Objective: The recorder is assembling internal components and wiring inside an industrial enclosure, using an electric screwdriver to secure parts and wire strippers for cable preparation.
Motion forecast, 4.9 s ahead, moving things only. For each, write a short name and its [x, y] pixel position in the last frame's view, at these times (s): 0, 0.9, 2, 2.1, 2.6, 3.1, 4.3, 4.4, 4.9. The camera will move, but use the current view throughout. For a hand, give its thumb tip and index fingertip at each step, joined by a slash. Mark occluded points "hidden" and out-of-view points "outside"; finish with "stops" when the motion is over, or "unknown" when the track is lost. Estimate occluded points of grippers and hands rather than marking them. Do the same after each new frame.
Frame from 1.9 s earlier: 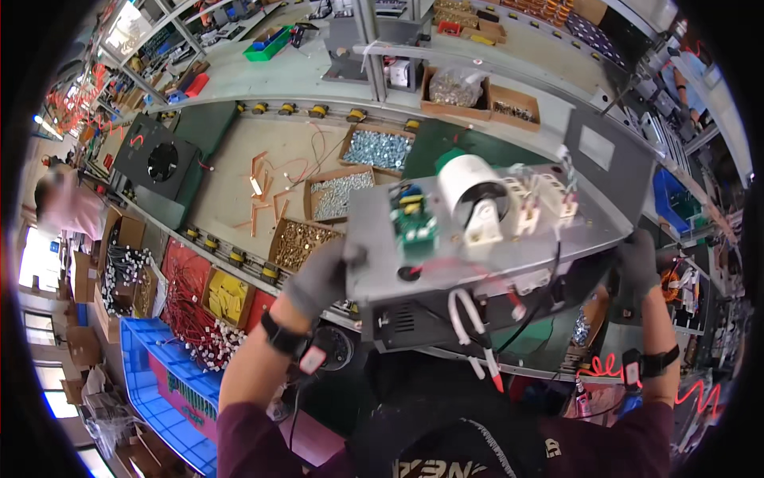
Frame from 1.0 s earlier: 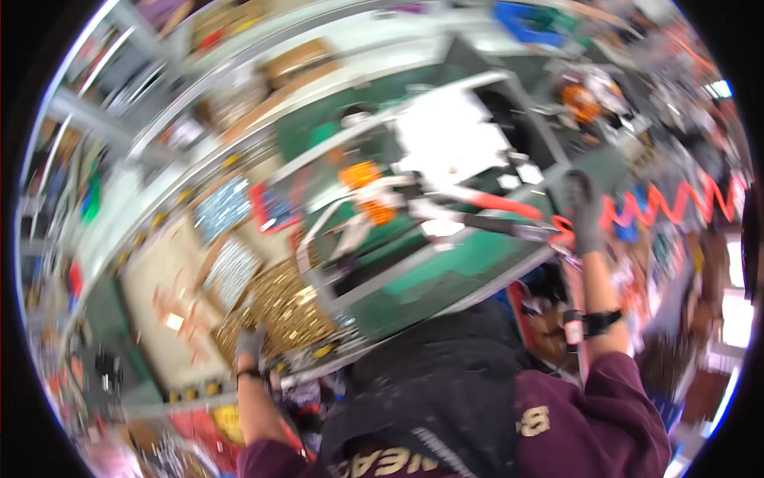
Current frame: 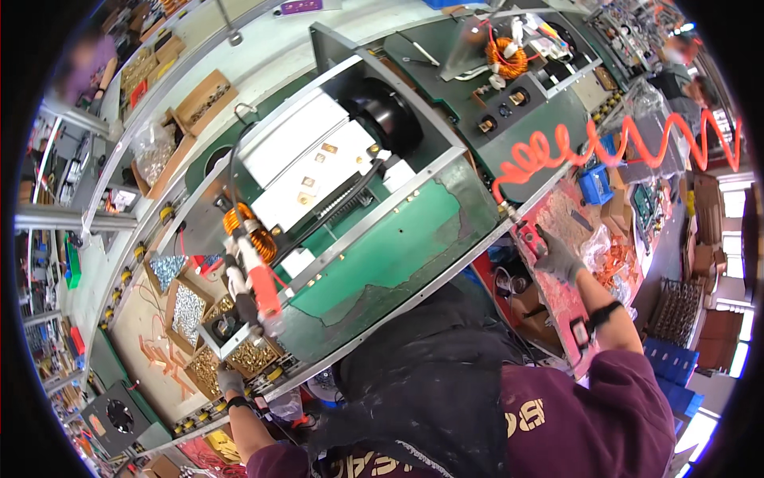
red and silver power screwdriver: [531, 239] outside hidden hidden hidden [101, 140] [217, 117] [215, 122] [223, 157]
left hand: [230, 373]/[224, 363] [210, 377]/[208, 365] [213, 323]/[246, 317] [212, 318]/[242, 309] [129, 276]/[177, 286] [105, 221]/[150, 234] [253, 255]/[262, 260] [266, 251]/[271, 261] [283, 232]/[288, 252]
right hand: [537, 265]/[532, 244] outside outside outside unknown

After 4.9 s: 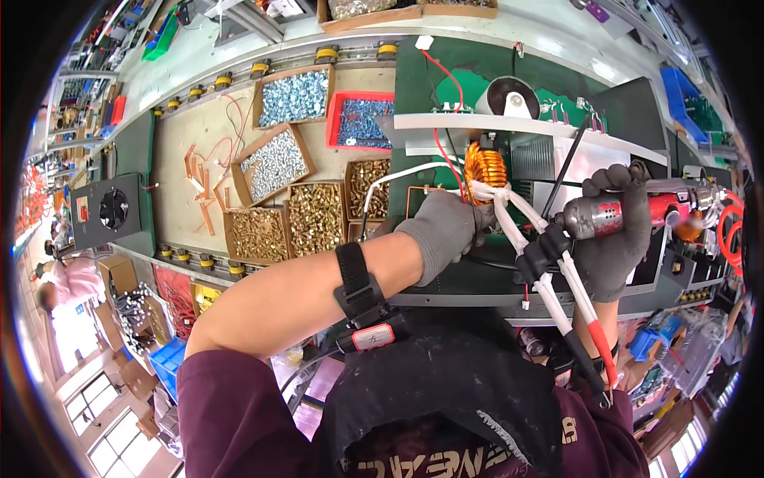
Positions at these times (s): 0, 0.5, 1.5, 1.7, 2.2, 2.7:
red and silver power screwdriver: [633, 212] [630, 239] [634, 310] [649, 297] [646, 259] hidden
left hand: [494, 210]/[486, 232] [493, 210]/[489, 228] [506, 227]/[501, 235] [504, 229]/[501, 234] [498, 225]/[494, 232] [564, 223]/[561, 209]
right hand: [637, 184]/[626, 170] [608, 217]/[616, 196] [598, 307]/[627, 295] [611, 279]/[644, 265] [593, 220]/[632, 208] unknown

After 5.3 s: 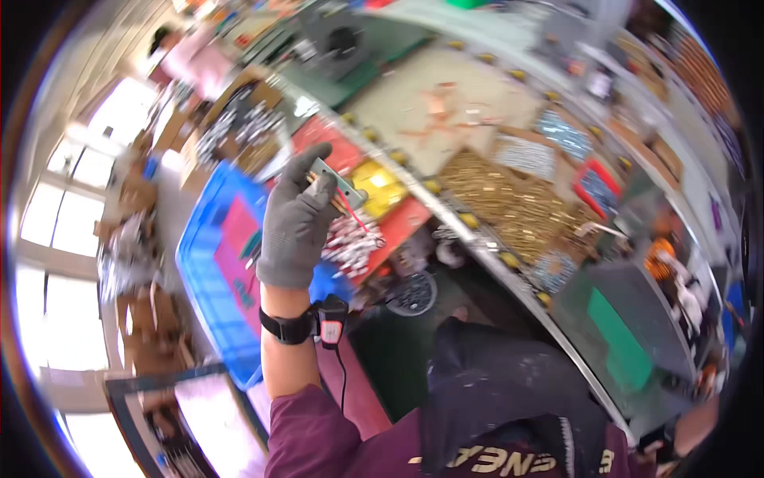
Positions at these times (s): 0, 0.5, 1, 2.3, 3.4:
small green circuit board: [339, 188] [742, 298] [706, 291] hidden hidden
left hand: [330, 173]/[327, 151] [742, 282]/[736, 272] [703, 279]/[702, 279] [681, 317]/[678, 315] [700, 303]/[698, 301]

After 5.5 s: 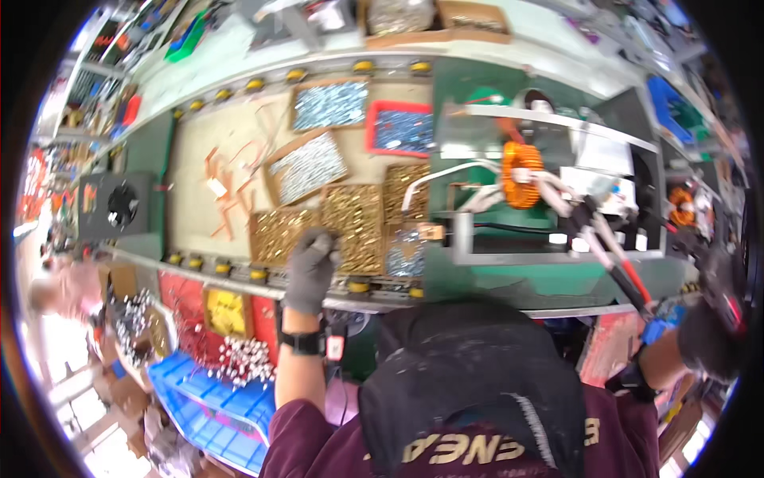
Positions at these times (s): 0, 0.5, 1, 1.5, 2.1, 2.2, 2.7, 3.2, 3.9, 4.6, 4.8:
red and silver power screwdriver: [722, 299] hidden hidden [737, 320] [732, 269] [733, 265] [732, 272] [721, 234] [712, 222] [696, 220] [701, 226]
white cable with red sleeve: [630, 272] [630, 272] [630, 272] [630, 272] [630, 272] [630, 272] [646, 226] [630, 117] [621, 145] [626, 161] [633, 175]
left hand: [329, 234]/[336, 227] [640, 197]/[630, 214] [648, 191]/[638, 212] [641, 180]/[632, 204] [588, 160]/[565, 158] [580, 85]/[567, 76] [623, 243]/[614, 219] [613, 131]/[595, 122] [596, 159]/[588, 148] [596, 158]/[593, 157] [606, 173]/[603, 168]

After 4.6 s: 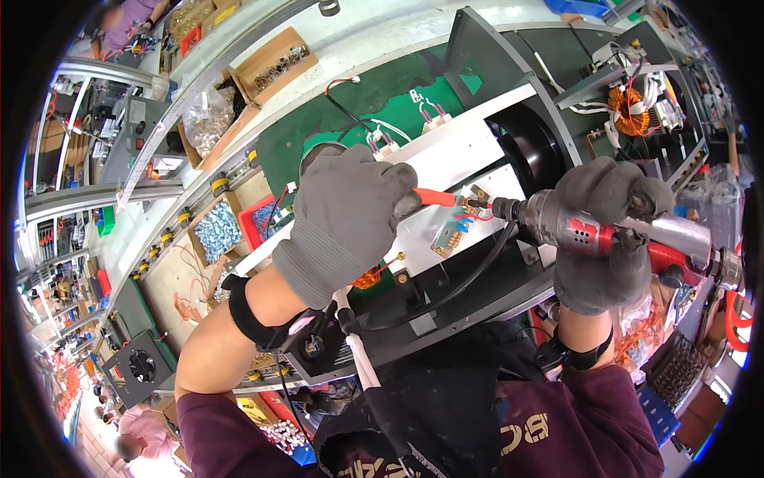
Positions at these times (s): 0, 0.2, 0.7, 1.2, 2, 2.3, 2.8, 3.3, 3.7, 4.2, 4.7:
red and silver power screwdriver: [615, 235] [624, 257] [609, 233] [648, 324] outside outside [705, 352] [686, 259] [663, 239] [601, 270] [558, 232]
white cable with red sleeve: [430, 197] [453, 211] [441, 208] stops
white cable with black sleeve: [375, 394] [375, 394] [375, 394] [375, 394] [375, 394] [375, 394] [206, 288] [377, 220] [435, 230] [441, 225] hidden
left hand: [403, 200]/[397, 202] [428, 211]/[423, 203] [414, 193]/[413, 187] [306, 113]/[332, 97] [309, 262]/[378, 235] [277, 273]/[357, 196] [226, 273]/[235, 257] [371, 237]/[363, 207] [407, 229]/[411, 218] [414, 221]/[421, 213] [425, 205]/[420, 204]
right hand: [627, 233]/[626, 205] [630, 294]/[649, 237] [540, 245]/[567, 180] [670, 317]/[670, 226] outside unknown

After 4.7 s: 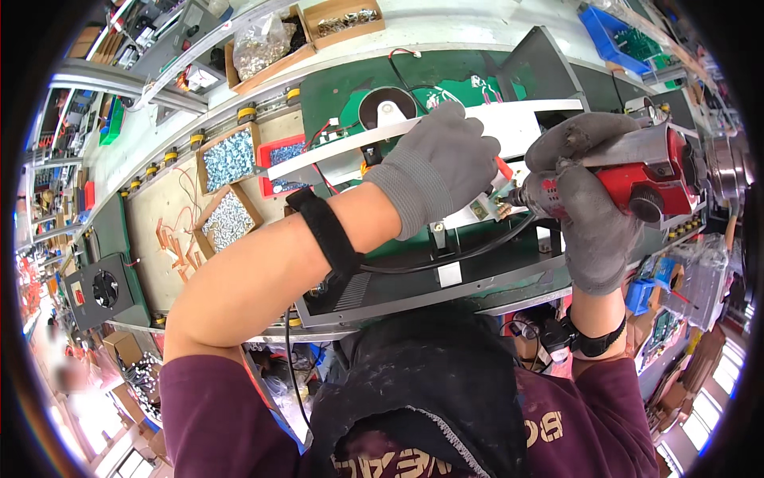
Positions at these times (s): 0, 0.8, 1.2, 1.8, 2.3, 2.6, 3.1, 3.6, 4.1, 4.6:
red and silver power screwdriver: [615, 179] [614, 211] [607, 188] [610, 198] [598, 200] [605, 200] [606, 201] [626, 203] [628, 187] [626, 168]
left hand: [477, 166]/[470, 166] [475, 167]/[465, 163] [485, 170]/[480, 162] [493, 129]/[498, 78] [458, 163]/[488, 131] [463, 163]/[500, 136] [465, 177]/[493, 149] [469, 177]/[497, 146] [467, 174]/[497, 146] [465, 184]/[500, 148]
right hand: [564, 165]/[570, 124] [574, 186]/[599, 148] [567, 165]/[578, 130] [558, 178]/[577, 144] [538, 182]/[555, 164] [559, 179]/[568, 165] [559, 198]/[576, 141] [598, 179]/[613, 138] [594, 165]/[598, 144] [581, 147]/[588, 128]

